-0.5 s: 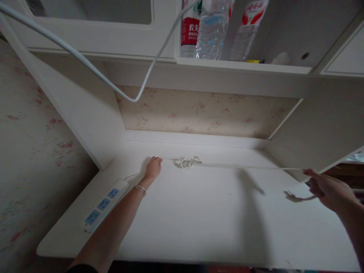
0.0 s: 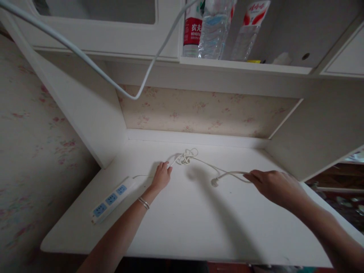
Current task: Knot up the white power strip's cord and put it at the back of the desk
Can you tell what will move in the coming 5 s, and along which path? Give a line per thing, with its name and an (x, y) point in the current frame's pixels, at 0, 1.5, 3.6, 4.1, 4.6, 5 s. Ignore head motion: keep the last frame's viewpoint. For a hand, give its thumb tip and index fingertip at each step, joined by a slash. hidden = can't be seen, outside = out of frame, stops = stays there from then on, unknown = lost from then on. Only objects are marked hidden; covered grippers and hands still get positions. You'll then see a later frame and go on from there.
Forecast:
white power strip with cord: (111, 199) (119, 197) (120, 193) (116, 191) (114, 183) (116, 182)
left hand: (170, 167)/(169, 164) (160, 181)/(160, 176) (167, 187)/(166, 189) (161, 173)/(159, 178) (156, 165)/(155, 169) (158, 167)/(158, 171)
right hand: (246, 178)/(252, 180) (164, 192)/(161, 198) (178, 180)/(180, 183) unknown

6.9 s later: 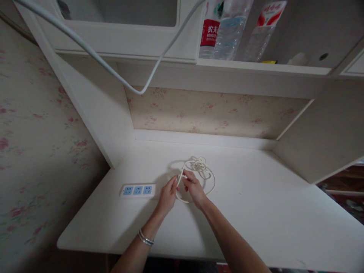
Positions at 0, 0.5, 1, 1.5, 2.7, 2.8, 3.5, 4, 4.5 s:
white power strip with cord: (138, 190) (137, 190) (134, 191) (122, 187) (141, 188) stops
left hand: (177, 181)/(178, 177) (179, 183)/(183, 186) (176, 183)/(179, 188) (169, 178)/(166, 184) (179, 178)/(183, 177) (178, 179)/(182, 177) (184, 181)/(184, 182) (180, 182)/(184, 179) (181, 183)/(182, 179)
right hand: (183, 176)/(180, 171) (181, 186)/(180, 186) (180, 182)/(182, 182) (246, 165)/(248, 171) (185, 175)/(182, 184) (182, 175)/(178, 183) (187, 184)/(186, 176) (190, 183)/(187, 172) (189, 181)/(187, 171)

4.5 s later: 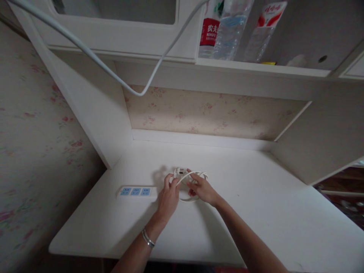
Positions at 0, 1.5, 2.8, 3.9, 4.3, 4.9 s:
white power strip with cord: (136, 192) (131, 191) (134, 188) (136, 193) (136, 197) (137, 203)
left hand: (179, 184)/(180, 180) (179, 179)/(177, 185) (162, 183)/(163, 184) (167, 185)/(168, 177) (167, 187)/(168, 176) (170, 185)/(166, 175)
right hand: (187, 182)/(185, 172) (233, 187)/(235, 194) (185, 217)/(185, 216) (170, 185)/(168, 182) (175, 197)/(172, 193) (183, 189)/(177, 184)

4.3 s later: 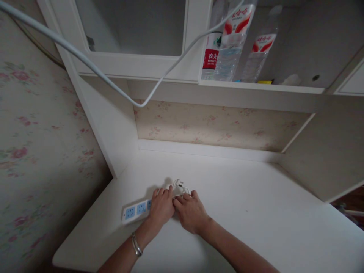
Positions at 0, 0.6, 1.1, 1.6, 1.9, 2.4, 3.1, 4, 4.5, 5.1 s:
white power strip with cord: (141, 209) (141, 215) (144, 212) (145, 212) (145, 213) (146, 215) (144, 213) (146, 203) (150, 175) (142, 166)
left hand: (171, 199)/(173, 187) (174, 196)/(171, 186) (182, 194)/(185, 192) (182, 200)/(186, 191) (180, 204)/(186, 194) (180, 207)/(184, 204) (173, 201)/(173, 204) (156, 204)/(153, 197) (158, 174)/(152, 174) (151, 164)/(143, 164)
right hand: (179, 210)/(176, 206) (188, 201)/(182, 196) (196, 201)/(185, 186) (182, 201)/(181, 189) (185, 206)/(182, 190) (183, 208)/(178, 197) (204, 196)/(201, 194) (194, 193)/(204, 179) (198, 219)/(196, 215) (199, 218)/(195, 216)

